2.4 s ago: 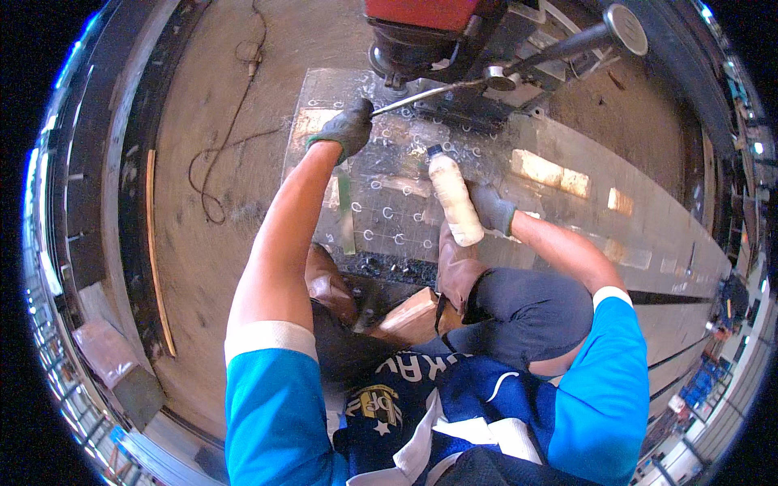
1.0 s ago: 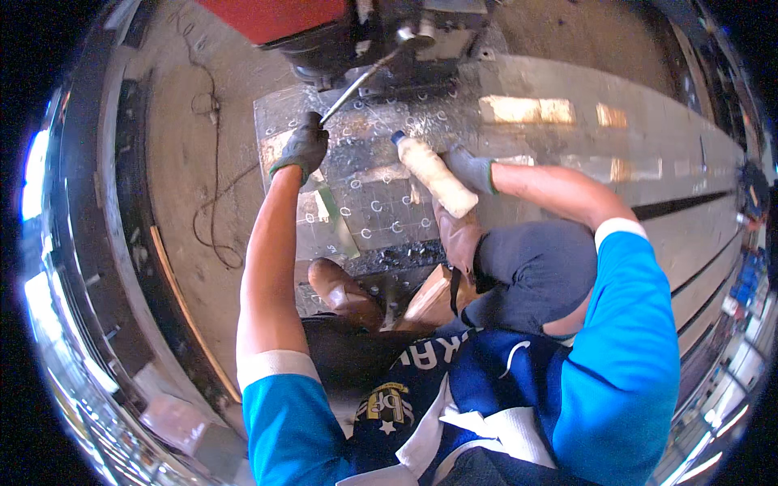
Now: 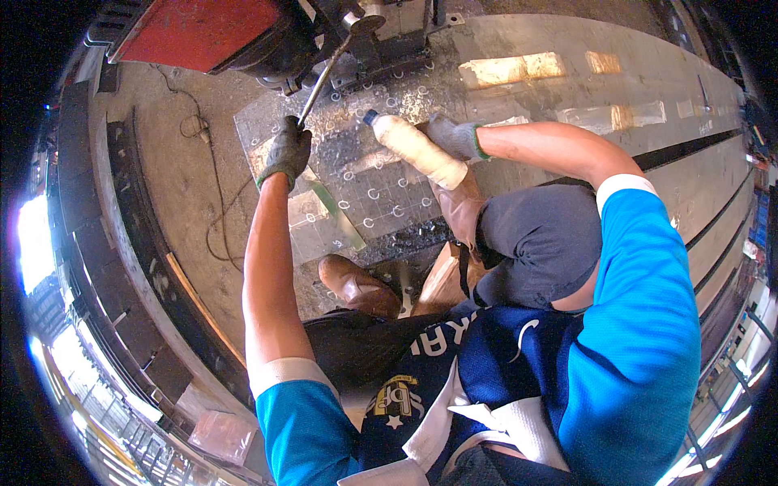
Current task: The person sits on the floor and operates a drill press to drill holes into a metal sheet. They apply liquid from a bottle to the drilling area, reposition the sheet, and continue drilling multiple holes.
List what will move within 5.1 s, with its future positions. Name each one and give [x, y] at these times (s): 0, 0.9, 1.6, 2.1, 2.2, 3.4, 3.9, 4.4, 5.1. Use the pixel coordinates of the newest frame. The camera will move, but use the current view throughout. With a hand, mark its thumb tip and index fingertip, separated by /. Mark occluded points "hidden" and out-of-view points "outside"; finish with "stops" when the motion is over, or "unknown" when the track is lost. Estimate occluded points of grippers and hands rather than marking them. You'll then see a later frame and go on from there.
three-spoke drill feed handle: [363, 22] [373, 21] [393, 16] [396, 13] stops
left hand: [307, 131]/[297, 123] [311, 132]/[302, 125] [314, 129]/[307, 123] [317, 127]/[311, 122] [317, 127]/[311, 121] [320, 125]/[315, 122] stops

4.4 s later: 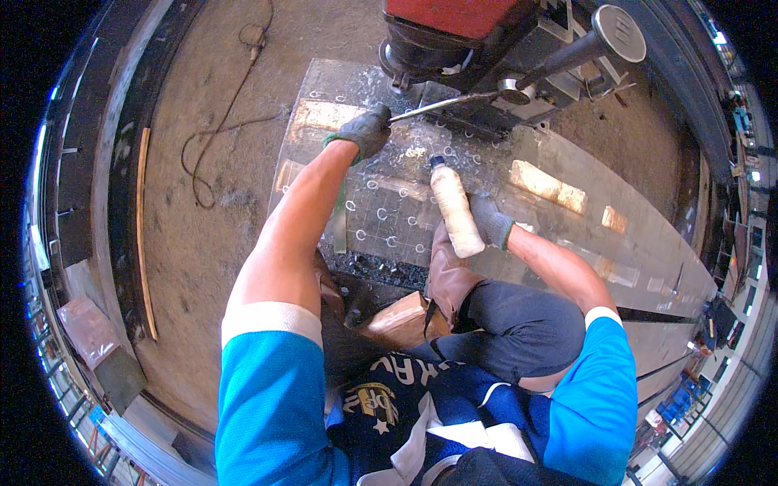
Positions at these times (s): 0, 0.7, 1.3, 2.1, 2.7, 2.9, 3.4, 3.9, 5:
white plastic bottle with blue cap: hidden hidden hidden [455, 209] [454, 207] [454, 203] [507, 209] [560, 210] [554, 236]
three-spoke drill feed handle: [513, 91] [515, 93] [517, 94] [517, 94] [518, 93] [515, 94] [485, 85] [459, 75] [505, 87]
left hand: [385, 130]/[382, 122] [387, 130]/[384, 122] [388, 130]/[386, 122] [390, 132]/[389, 123] [392, 133]/[390, 126] [391, 131]/[389, 125] [379, 128]/[375, 121] [344, 117]/[331, 104] [666, 225]/[672, 181]

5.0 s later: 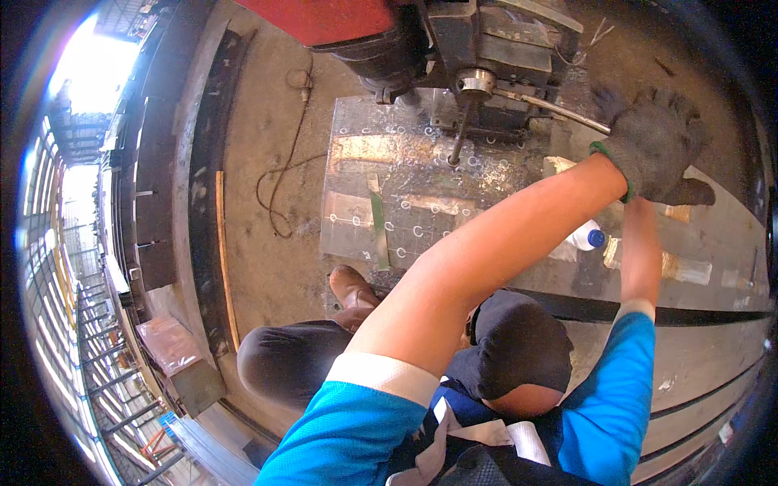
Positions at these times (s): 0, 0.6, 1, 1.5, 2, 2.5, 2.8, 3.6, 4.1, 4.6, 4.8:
flat green metal strip: [379, 231] [379, 231] [379, 231] [380, 220] [374, 205] [401, 137] [409, 138] [396, 138] [390, 132] [400, 151] [381, 157]
three-spoke drill feed handle: [475, 85] [478, 85] [490, 76] [497, 105] [476, 88] [474, 100] [475, 89] [476, 101] [478, 104] [488, 107] [492, 106]
left hand: [704, 198]/[701, 135] [708, 179]/[695, 119] [663, 128]/[642, 83] [391, 248]/[371, 243] [386, 243]/[379, 243] [409, 165]/[405, 167] [410, 165]/[405, 167] [412, 160]/[412, 161] [402, 157]/[399, 161] [384, 182]/[385, 173] [372, 192]/[371, 182]
right hand: [629, 179]/[633, 175] [639, 154]/[641, 146] [667, 136]/[666, 114] [580, 151]/[588, 137] [535, 133]/[535, 128] [533, 139]/[532, 131] [534, 139]/[535, 131] [545, 139]/[543, 131] [544, 139]/[543, 128] [541, 146]/[547, 137] [540, 148]/[549, 137]

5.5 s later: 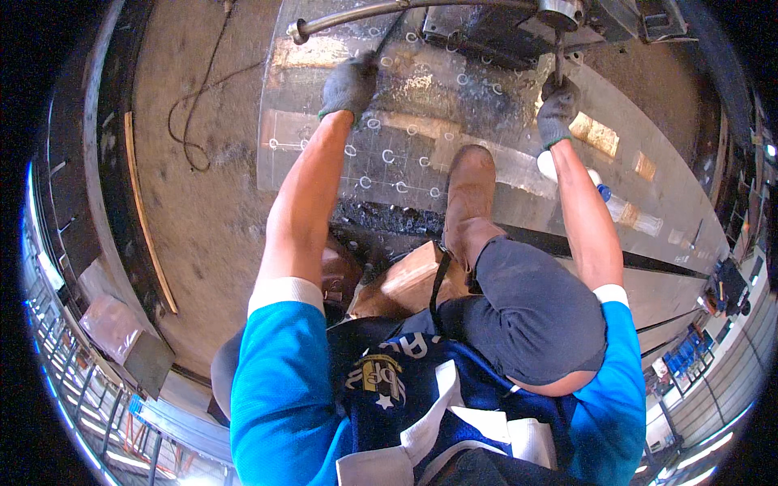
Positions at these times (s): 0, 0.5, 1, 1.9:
flat green metal strip: [388, 34] [313, 90] [253, 152] [314, 74]
three-spoke drill feed handle: [559, 12] [542, 18] [528, 7] outside
left hand: [375, 64]/[366, 61] [343, 143]/[337, 129] [277, 170]/[274, 170] [317, 102]/[316, 104]
right hand: [549, 78]/[548, 75] [546, 77]/[545, 70] [538, 72]/[538, 67] [549, 84]/[550, 94]

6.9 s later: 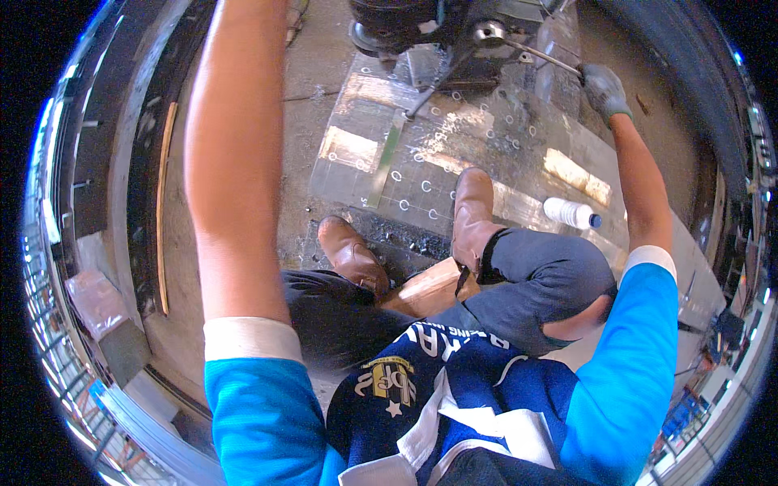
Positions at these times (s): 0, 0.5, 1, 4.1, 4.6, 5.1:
three-spoke drill feed handle: [489, 34] [497, 44] [526, 56] [547, 82] [542, 73] [495, 39]
right hand: [581, 74]/[580, 71] [583, 93]/[582, 86] [612, 76]/[616, 75] [574, 93]/[573, 82] [573, 100]/[572, 86] [544, 29]/[535, 32]

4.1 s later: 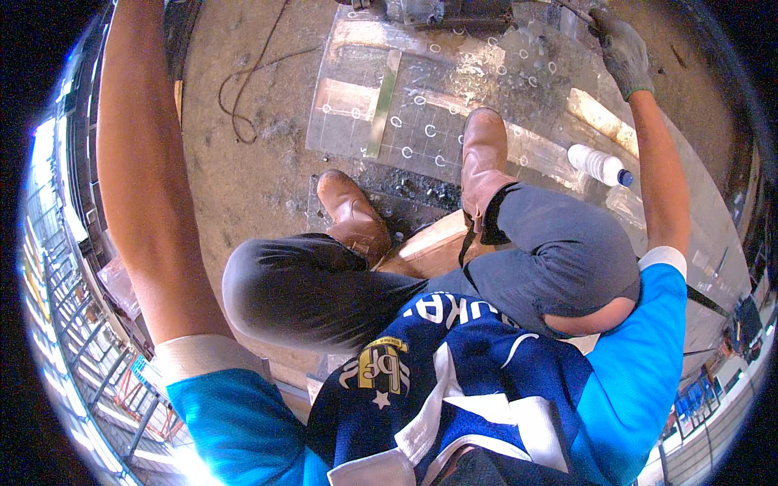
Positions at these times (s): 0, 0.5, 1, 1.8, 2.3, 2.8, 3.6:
white plastic bottle with blue cap: [599, 165] [599, 165] [599, 165] [599, 165] [581, 142] [517, 78] [362, 137]
three-spoke drill feed handle: [553, 4] outside outside outside outside outside hidden
right hand: [598, 26]/[595, 14] [597, 34]/[595, 19] outside [657, 142]/[643, 124] [614, 153]/[610, 151] [572, 68]/[546, 18] outside

